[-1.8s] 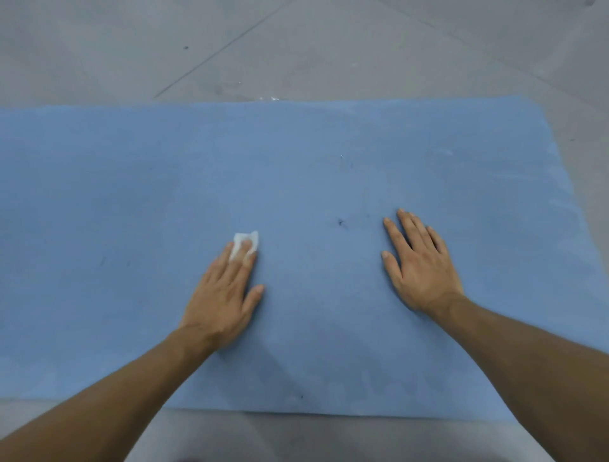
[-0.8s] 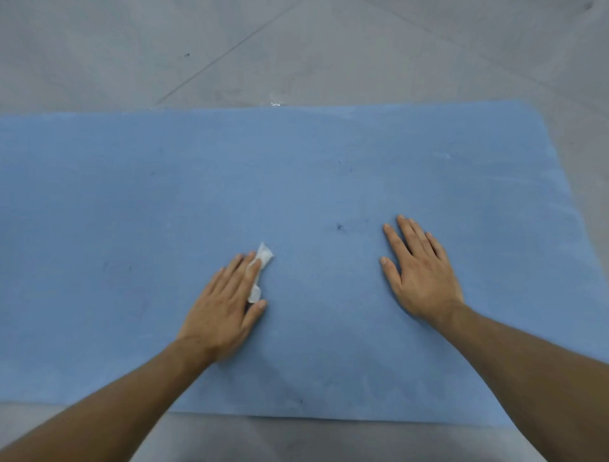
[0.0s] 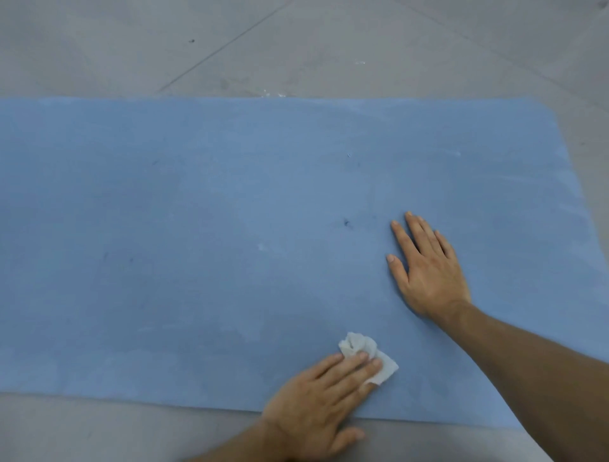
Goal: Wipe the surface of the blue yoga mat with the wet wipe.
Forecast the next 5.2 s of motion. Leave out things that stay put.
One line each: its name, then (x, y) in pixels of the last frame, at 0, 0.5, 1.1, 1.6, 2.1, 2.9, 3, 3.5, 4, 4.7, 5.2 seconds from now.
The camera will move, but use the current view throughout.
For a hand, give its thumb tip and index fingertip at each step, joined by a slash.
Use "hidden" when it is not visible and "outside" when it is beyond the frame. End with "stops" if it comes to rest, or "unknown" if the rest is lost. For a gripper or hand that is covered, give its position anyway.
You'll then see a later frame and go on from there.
white wet wipe: (367, 354) (278, 238) (355, 295) (339, 301) (279, 221) (322, 199) (305, 181) (358, 184) (351, 186) (350, 147) (371, 153)
left hand: (359, 421)/(364, 368) (273, 265)/(268, 233) (347, 347)/(357, 301) (316, 322)/(329, 289) (286, 250)/(273, 220) (314, 210)/(308, 185) (304, 194)/(292, 172) (351, 217)/(351, 183) (342, 197)/(343, 174) (344, 162)/(342, 140) (368, 181)/(366, 149)

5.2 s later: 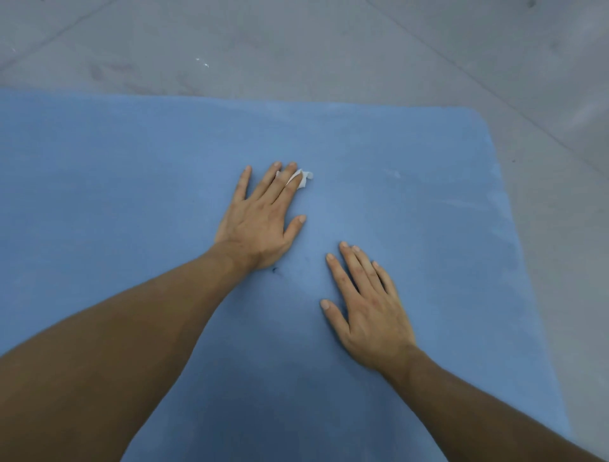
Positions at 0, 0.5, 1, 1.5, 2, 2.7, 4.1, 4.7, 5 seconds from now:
white wet wipe: (301, 178) (291, 169) (250, 130) (280, 131) (253, 139) (274, 204) (276, 242) (206, 172) (222, 181)
left hand: (299, 213)/(294, 171) (295, 206)/(285, 163) (248, 140)/(235, 112) (278, 128)/(276, 104) (248, 142)/(253, 116) (267, 207)/(271, 181) (281, 271)/(293, 238) (223, 192)/(201, 155) (251, 225)/(243, 184)
right hand: (329, 297)/(335, 255) (320, 208)/(330, 173) (315, 194)/(332, 159) stops

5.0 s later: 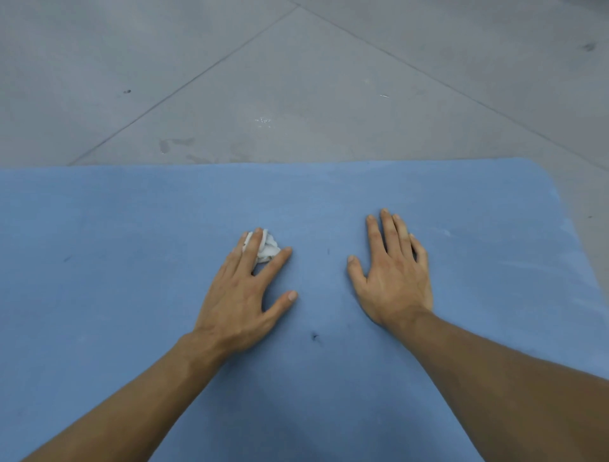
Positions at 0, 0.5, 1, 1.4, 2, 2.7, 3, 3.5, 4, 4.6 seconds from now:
white wet wipe: (265, 246) (293, 286) (322, 368) (295, 380) (177, 338) (274, 388) (202, 374) (72, 428) outside outside
left hand: (292, 291)/(285, 247) (324, 348)/(299, 282) (345, 459)/(331, 371) (304, 450)/(304, 382) (212, 377)/(185, 322) (264, 428)/(269, 369) (202, 415)/(196, 356) outside/(59, 406) outside outside
right hand: (356, 256)/(376, 216) (354, 254)/(373, 216) (359, 347)/(373, 303) (350, 405)/(366, 350) (350, 397)/(368, 347) (344, 403)/(364, 349) (322, 395)/(346, 344) (215, 423)/(230, 366) outside/(116, 421) outside

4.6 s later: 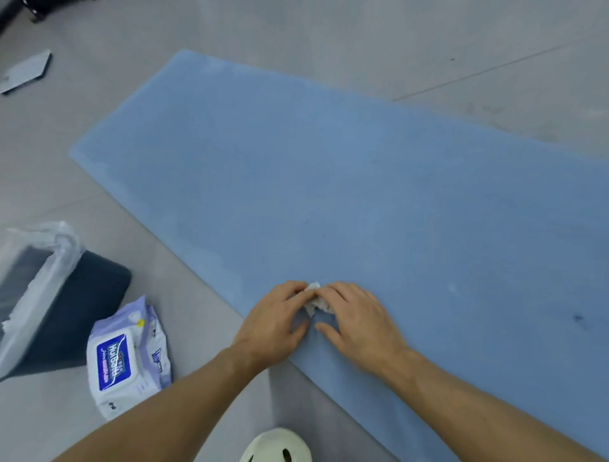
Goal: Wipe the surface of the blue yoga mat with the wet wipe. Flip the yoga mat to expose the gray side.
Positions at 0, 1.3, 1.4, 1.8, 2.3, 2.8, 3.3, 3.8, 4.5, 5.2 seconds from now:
blue and gray yoga mat: (381, 224) (381, 224) (370, 225) (371, 219) (361, 172) (370, 115) (454, 97) (574, 50) outside outside
left hand: (307, 320)/(318, 289) (266, 336)/(271, 298) (261, 333)/(271, 291) (243, 279)/(271, 263) (254, 207)/(294, 207) (324, 109)/(302, 119) unknown
right hand: (320, 330)/(316, 295) (295, 360)/(290, 341) (297, 364)/(289, 344) (281, 313)/(279, 286) (295, 227)/(287, 203) (374, 122)/(334, 94) unknown

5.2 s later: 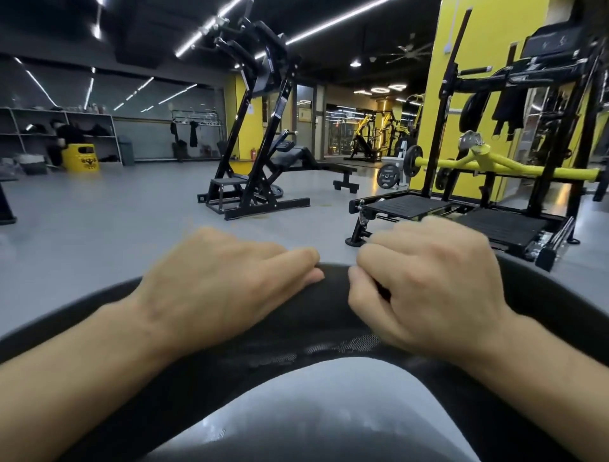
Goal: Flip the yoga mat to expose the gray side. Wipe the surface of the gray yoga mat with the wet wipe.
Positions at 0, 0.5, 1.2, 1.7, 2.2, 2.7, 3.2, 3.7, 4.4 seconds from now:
blue and gray yoga mat: (324, 319) (340, 393) (318, 357) (315, 354) (316, 364) (334, 400) (291, 419) (265, 455) outside
left hand: (317, 261)/(293, 263) (363, 285)/(344, 312) (324, 246)/(302, 254) (320, 255)/(299, 256) (323, 260)/(330, 252) (379, 301)/(353, 303) (335, 323)/(327, 312) (281, 351)/(273, 339) (252, 376)/(256, 366)
right hand: (357, 255)/(391, 283) (367, 296)/(428, 289) (341, 241)/(368, 256) (329, 261)/(358, 270) (341, 261)/(343, 263) (394, 300)/(402, 302) (353, 317)/(366, 318) (306, 369)/(300, 344) outside/(261, 447)

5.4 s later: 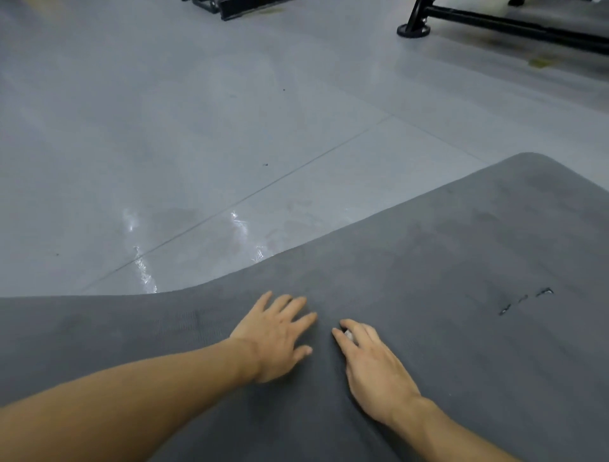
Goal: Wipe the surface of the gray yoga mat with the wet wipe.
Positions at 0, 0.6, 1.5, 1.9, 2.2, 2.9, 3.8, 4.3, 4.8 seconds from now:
white wet wipe: (348, 335) (392, 391) outside outside outside outside hidden hidden hidden
blue and gray yoga mat: (314, 371) (337, 405) (350, 416) (372, 416) (387, 415) (393, 413) (517, 371) (515, 379) (515, 403)
left hand: (313, 343)/(316, 307) (354, 416)/(343, 367) outside/(449, 454) outside outside outside outside outside outside
right hand: (351, 356)/(334, 324) (394, 404)/(377, 388) outside outside outside outside outside outside outside

